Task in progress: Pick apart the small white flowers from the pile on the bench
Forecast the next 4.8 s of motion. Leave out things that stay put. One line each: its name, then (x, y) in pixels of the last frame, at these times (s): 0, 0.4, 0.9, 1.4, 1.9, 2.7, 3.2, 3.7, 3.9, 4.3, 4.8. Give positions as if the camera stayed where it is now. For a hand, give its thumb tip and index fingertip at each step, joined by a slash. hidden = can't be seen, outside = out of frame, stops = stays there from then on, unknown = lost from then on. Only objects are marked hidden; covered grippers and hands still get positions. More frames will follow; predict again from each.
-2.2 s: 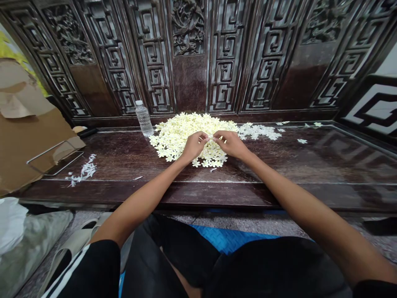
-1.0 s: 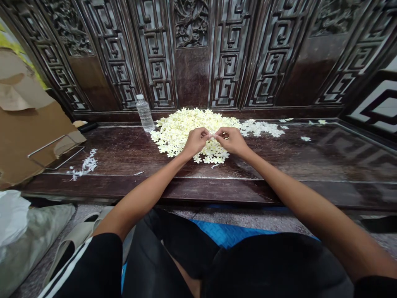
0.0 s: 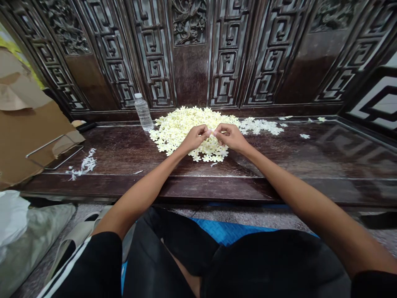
small white flower: (212, 133) (211, 131) (213, 130) (214, 130) (214, 130) (214, 130) (216, 132) (225, 128) hidden hidden hidden
left hand: (216, 129)/(207, 137) (214, 125)/(209, 137) (214, 128)/(212, 134) (215, 125)/(209, 134) (215, 128)/(213, 135) (203, 128)/(198, 129) (216, 131)/(212, 135) (214, 134)/(212, 137) (210, 135)/(213, 131) (214, 129)/(210, 127) (215, 129)/(211, 130)
right hand: (211, 134)/(215, 137) (211, 131)/(217, 137) (214, 126)/(220, 135) (218, 125)/(219, 133) (214, 127)/(222, 136) (217, 125)/(222, 134) (215, 127)/(221, 136) (225, 126)/(230, 130) (251, 121)/(255, 114) (215, 129)/(216, 133) (212, 129)/(217, 135)

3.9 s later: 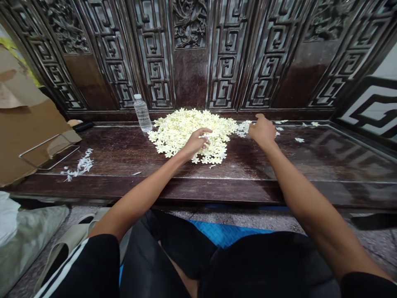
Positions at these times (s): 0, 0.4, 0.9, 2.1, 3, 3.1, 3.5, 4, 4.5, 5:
small white flower stack: hidden (213, 133) (212, 134) (213, 133) (202, 131) (204, 131) (210, 132) stops
left hand: (209, 138)/(213, 133) (214, 131)/(210, 129) (215, 131)/(210, 133) (211, 130)/(209, 136) (203, 129)/(202, 134) (204, 128)/(202, 134) (212, 129)/(208, 134) stops
right hand: (249, 124)/(253, 117) (214, 131)/(215, 135) (211, 132)/(216, 137) (218, 128)/(220, 135) (203, 130)/(205, 134) (204, 131)/(205, 134) (209, 130)/(215, 135) stops

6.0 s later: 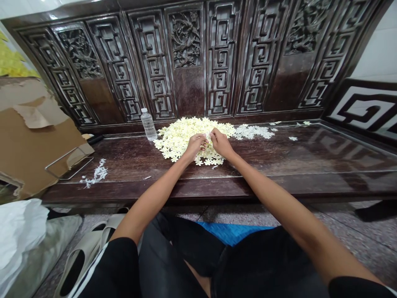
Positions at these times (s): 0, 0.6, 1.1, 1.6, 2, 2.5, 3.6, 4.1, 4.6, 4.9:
small white flower stack: (208, 136) (207, 138) (208, 138) (208, 136) (208, 137) (214, 140) (220, 175) (203, 163) (206, 174) (207, 173)
left hand: (207, 135)/(207, 137) (206, 135)/(205, 139) (206, 138)/(205, 141) (208, 136)/(207, 140) (208, 134)/(207, 140) (213, 135)/(210, 142) (220, 169)/(220, 175) (204, 159)/(204, 167) (208, 172)/(206, 177) (207, 172)/(205, 177)
right hand: (211, 134)/(213, 138) (220, 131)/(222, 132) (210, 135)/(215, 138) (208, 137)/(214, 142) (209, 136)/(215, 142) (220, 138)/(221, 144) (235, 172)/(232, 173) (205, 161)/(208, 168) (207, 170)/(211, 179) (208, 169)/(211, 178)

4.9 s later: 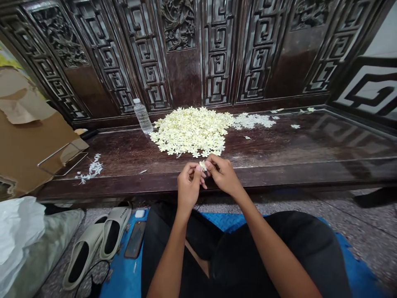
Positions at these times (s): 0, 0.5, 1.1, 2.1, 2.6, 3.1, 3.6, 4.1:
left hand: (202, 165)/(201, 170) (201, 164)/(194, 170) (200, 164)/(198, 172) (201, 154)/(199, 167) stops
right hand: (204, 161)/(208, 171) (207, 159)/(211, 171) (205, 162)/(208, 175) (204, 160)/(202, 159) (207, 159)/(209, 161) (211, 154)/(215, 151) (215, 158)/(210, 160) (206, 160)/(206, 163)

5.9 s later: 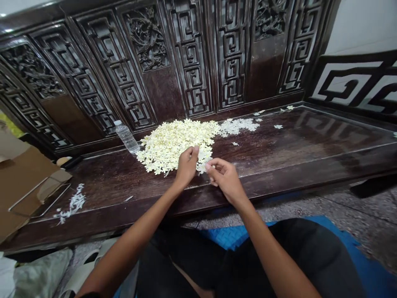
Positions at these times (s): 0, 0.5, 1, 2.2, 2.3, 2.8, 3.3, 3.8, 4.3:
small white flower stack: (201, 162) (198, 153) (194, 150) (183, 144) (183, 144) (186, 143) stops
left hand: (199, 145)/(195, 159) (194, 146)/(191, 157) (190, 142)/(187, 154) (181, 135)/(183, 148) (181, 135)/(183, 148) (184, 137)/(184, 148) (187, 142)/(184, 143) (188, 146)/(188, 146) (187, 143)/(188, 146)
right hand: (203, 165)/(205, 167) (215, 119)/(219, 121) (189, 140)/(194, 142) (227, 117)/(223, 121) (222, 121)/(220, 122) (201, 137)/(200, 133) (187, 139)/(186, 139) (189, 143)/(188, 141) (188, 142)/(188, 139)

